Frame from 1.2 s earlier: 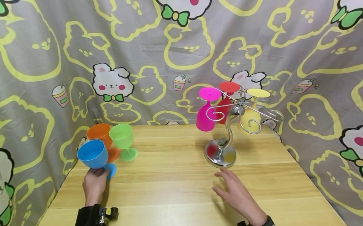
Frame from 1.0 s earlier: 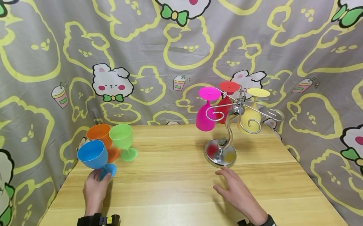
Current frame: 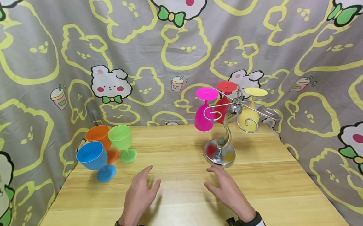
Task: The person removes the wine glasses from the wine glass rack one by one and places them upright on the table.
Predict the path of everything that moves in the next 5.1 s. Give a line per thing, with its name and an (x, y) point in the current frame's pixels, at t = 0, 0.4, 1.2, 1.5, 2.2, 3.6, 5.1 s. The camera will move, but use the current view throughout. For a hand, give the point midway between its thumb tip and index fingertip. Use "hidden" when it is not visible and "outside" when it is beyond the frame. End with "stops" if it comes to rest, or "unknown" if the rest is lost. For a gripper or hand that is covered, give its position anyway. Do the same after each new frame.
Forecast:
pink plastic wine glass: (204, 114) (204, 114) (204, 114) (204, 114) (206, 113) (212, 120) (198, 161)
left hand: (159, 174) (167, 168) (197, 108) (211, 100) (213, 92) (216, 106) (178, 153)

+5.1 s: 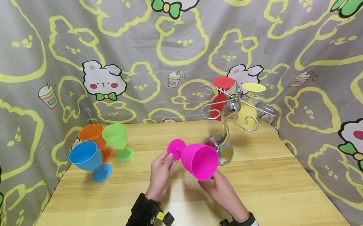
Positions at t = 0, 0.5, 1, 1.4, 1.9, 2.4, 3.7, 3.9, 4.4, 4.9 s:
pink plastic wine glass: (196, 159) (195, 162) (194, 167) (192, 169) (192, 171) (183, 169) (120, 157) (116, 156) (111, 156) (111, 157)
left hand: (176, 152) (183, 171) (182, 176) (185, 171) (193, 179) (186, 178) (130, 168) (126, 167) (121, 167) (121, 172)
right hand: (203, 175) (200, 167) (199, 166) (198, 167) (196, 169) (194, 170) (206, 177) (206, 178) (206, 178) (209, 174)

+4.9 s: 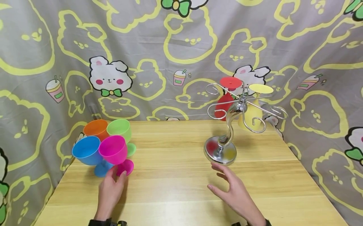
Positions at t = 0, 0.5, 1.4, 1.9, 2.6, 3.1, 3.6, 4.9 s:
red plastic wine glass: (225, 104) (225, 104) (225, 104) (225, 104) (230, 105) (263, 120) (267, 146) (252, 149)
yellow plastic wine glass: (254, 112) (254, 112) (254, 112) (254, 112) (258, 119) (264, 144) (233, 144) (219, 132)
chrome wine glass rack: (230, 126) (230, 126) (230, 126) (230, 126) (229, 125) (234, 127) (245, 129) (244, 132)
left hand: (125, 169) (137, 174) (155, 180) stops
right hand: (213, 174) (230, 163) (248, 94) (250, 98) (250, 96) (251, 93) (257, 93) (272, 101)

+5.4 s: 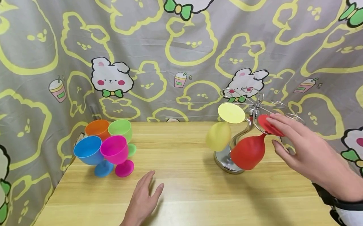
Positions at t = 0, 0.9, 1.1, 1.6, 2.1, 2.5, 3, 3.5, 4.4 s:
red plastic wine glass: (252, 149) (245, 153) (243, 149) (248, 141) (261, 150) (254, 167) (234, 202) (214, 180) (187, 168)
right hand: (271, 130) (272, 133) (271, 126) (274, 118) (291, 128) (295, 138) (266, 161) (232, 170) (192, 182)

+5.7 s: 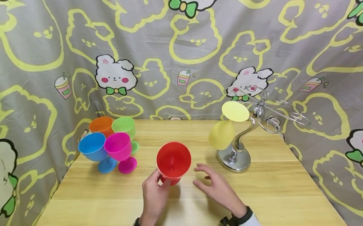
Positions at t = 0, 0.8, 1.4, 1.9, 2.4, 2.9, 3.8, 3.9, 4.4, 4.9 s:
red plastic wine glass: (173, 163) (158, 160) (152, 146) (147, 136) (146, 134) stops
left hand: (175, 171) (160, 173) (158, 158) (154, 148) (153, 145) (151, 145) (168, 167) (168, 169) (167, 173) (167, 173)
right hand: (197, 176) (219, 178) (223, 179) (224, 180) (225, 181) (226, 181) (218, 176) (217, 176) (220, 174) (226, 153)

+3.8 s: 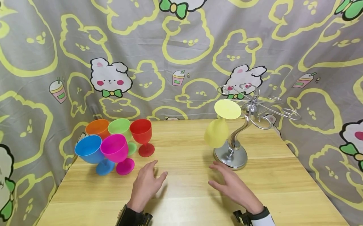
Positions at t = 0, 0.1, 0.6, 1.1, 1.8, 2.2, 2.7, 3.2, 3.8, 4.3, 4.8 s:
yellow plastic wine glass: (218, 129) (218, 129) (218, 129) (218, 129) (218, 129) (219, 132) (211, 128) (226, 126) (209, 157) (190, 178) (186, 161)
left hand: (165, 167) (164, 169) (164, 173) (163, 172) (162, 173) (162, 173) (160, 174) (161, 174) (162, 174) (165, 173) (170, 169)
right hand: (213, 174) (213, 174) (215, 172) (218, 151) (229, 113) (233, 110) (228, 100) (243, 99) (232, 122) (215, 145) (206, 162)

